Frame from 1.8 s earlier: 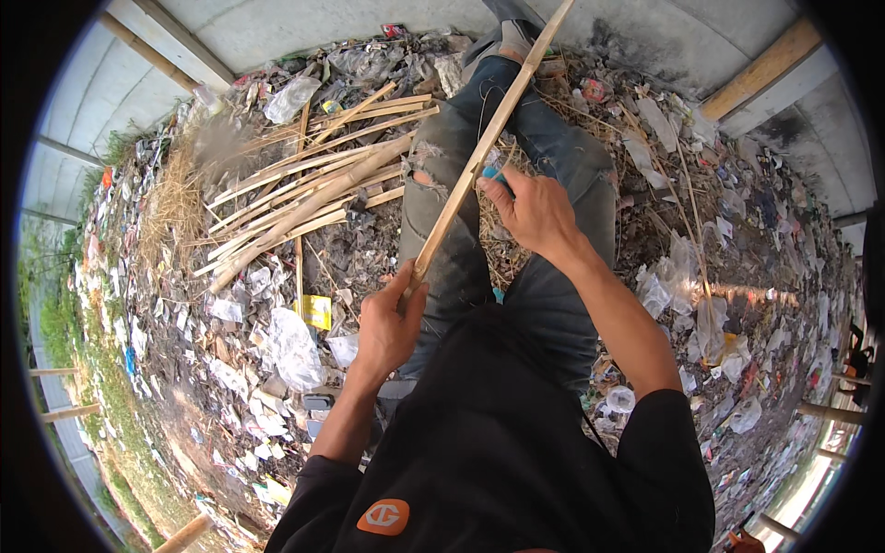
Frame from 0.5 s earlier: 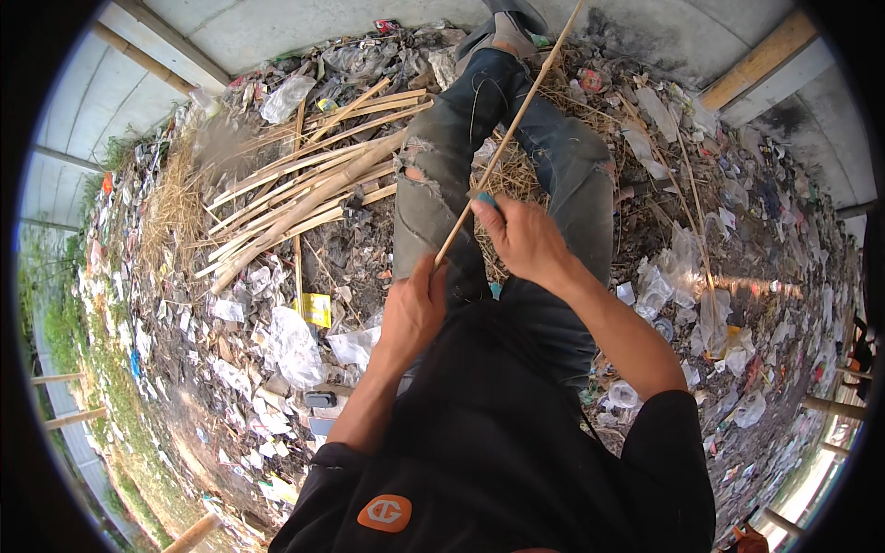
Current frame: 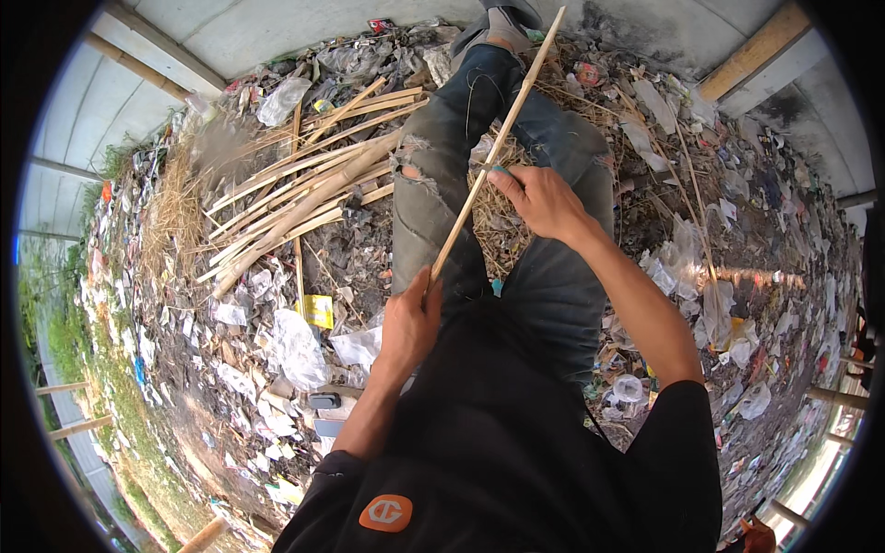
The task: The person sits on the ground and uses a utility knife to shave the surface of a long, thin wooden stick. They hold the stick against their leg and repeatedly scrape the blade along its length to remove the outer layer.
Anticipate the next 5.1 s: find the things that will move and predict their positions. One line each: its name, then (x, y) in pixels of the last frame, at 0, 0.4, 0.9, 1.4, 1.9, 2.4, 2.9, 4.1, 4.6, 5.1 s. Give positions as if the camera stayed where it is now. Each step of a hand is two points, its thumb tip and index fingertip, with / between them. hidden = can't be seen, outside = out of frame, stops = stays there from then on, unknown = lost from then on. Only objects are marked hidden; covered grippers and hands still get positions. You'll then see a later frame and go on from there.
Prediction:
long thin wooden stick: (474, 191) (465, 192) (458, 196) (464, 215) (466, 192) (466, 192) (467, 192) (452, 185) (439, 187) (453, 199)
blue utility knife: (501, 171) (442, 267) (459, 216) (621, 104) (491, 187) (546, 114) (553, 97) (484, 186) (461, 257) (521, 131)
left hand: (436, 280)/(431, 267) (432, 272)/(432, 262) (425, 281)/(424, 269) (398, 321)/(400, 307) (433, 274)/(436, 261) (429, 273)/(421, 251) (424, 276)/(417, 253) (436, 255)/(422, 221) (420, 243)/(415, 214) (414, 268)/(411, 254)
right hand: (487, 179)/(502, 195) (439, 263)/(471, 263) (456, 220)/(487, 229) (611, 98)/(602, 123) (457, 197)/(472, 201) (536, 116)/(549, 137) (521, 111)/(537, 144) (454, 200)/(478, 213) (441, 272)/(453, 263) (502, 132)/(516, 156)

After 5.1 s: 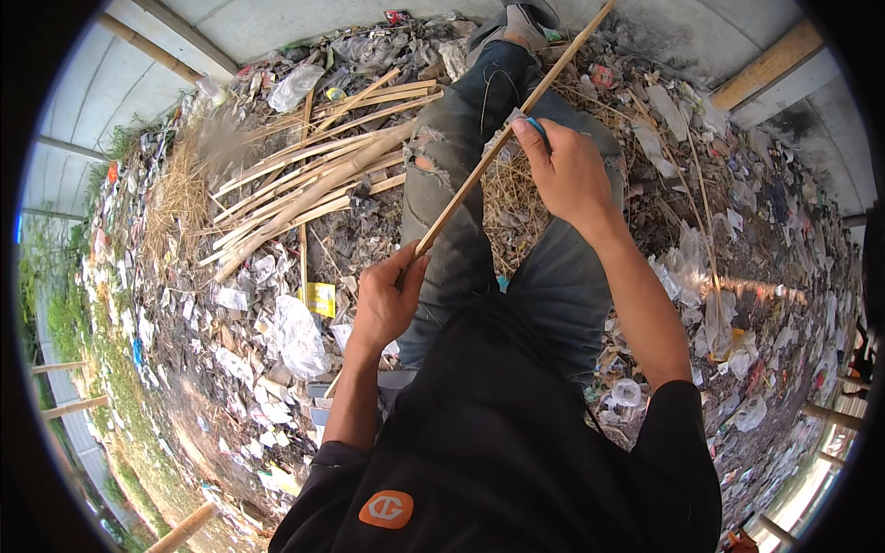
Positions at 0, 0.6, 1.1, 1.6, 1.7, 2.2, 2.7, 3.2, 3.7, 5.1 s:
long thin wooden stick: (463, 192) (457, 178) (460, 187) (497, 161) (505, 169) (517, 127) (491, 119) (514, 143) outside (487, 28)
blue utility knife: (534, 127) (459, 200) (566, 119) (550, 141) (575, 124) (565, 133) (508, 157) outside outside (507, 32)
left hand: (421, 260)/(418, 246) (431, 250)/(430, 232) (438, 250)/(439, 223) (446, 266)/(449, 238) (446, 279)/(450, 249) (468, 233)/(478, 179) (473, 227)/(474, 169) (439, 279)/(447, 223) (426, 71)/(450, 45) (466, 89)/(468, 84)
right hand: (515, 127)/(528, 152) (463, 177)/(489, 200) (552, 123)/(554, 162) (496, 151)/(513, 165) (527, 126)/(529, 148) (529, 134)/(519, 153) (514, 153)/(538, 150) outside/(648, 2) outside (509, 17)/(535, 40)

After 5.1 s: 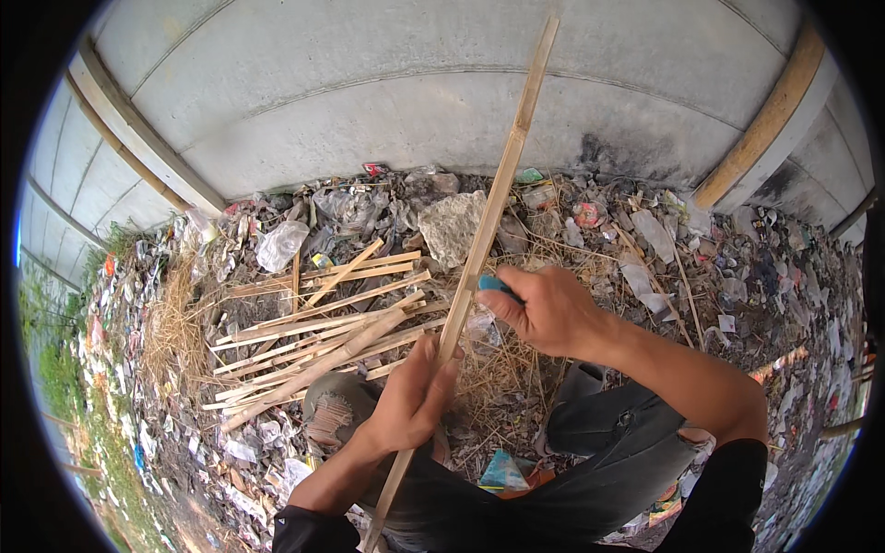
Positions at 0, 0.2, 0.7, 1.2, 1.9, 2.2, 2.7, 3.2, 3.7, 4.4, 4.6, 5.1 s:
long thin wooden stick: (470, 276) (506, 298) (515, 290) (529, 284) (510, 286) (494, 279) (523, 285) (527, 288) (497, 301) (484, 291) (535, 305) (544, 278)
blue utility knife: (492, 285) (570, 196) (567, 234) (592, 215) (545, 247) (499, 324) (531, 291) (562, 256) (505, 329) (523, 244) (548, 236) (614, 214)
left hand: (452, 369)/(454, 352) (465, 398)/(472, 382) (482, 383)/(482, 389) (503, 357)/(519, 324) (486, 365)/(484, 324) (477, 357)/(476, 325) (486, 384)/(488, 343) (495, 363)/(501, 322) (478, 357)/(479, 318) (471, 366)/(467, 328) (485, 401)/(490, 358) (498, 380)/(494, 340)
right hand: (494, 277)/(522, 280) (561, 197)/(573, 223) (530, 243)/(523, 251) (549, 227)/(553, 243) (525, 272)/(549, 289) (492, 336)/(522, 334) (632, 197)/(631, 226) (532, 270)/(533, 283) (507, 332)/(529, 327) (528, 248)/(548, 262) (648, 166)/(637, 191) (591, 211)/(595, 223)

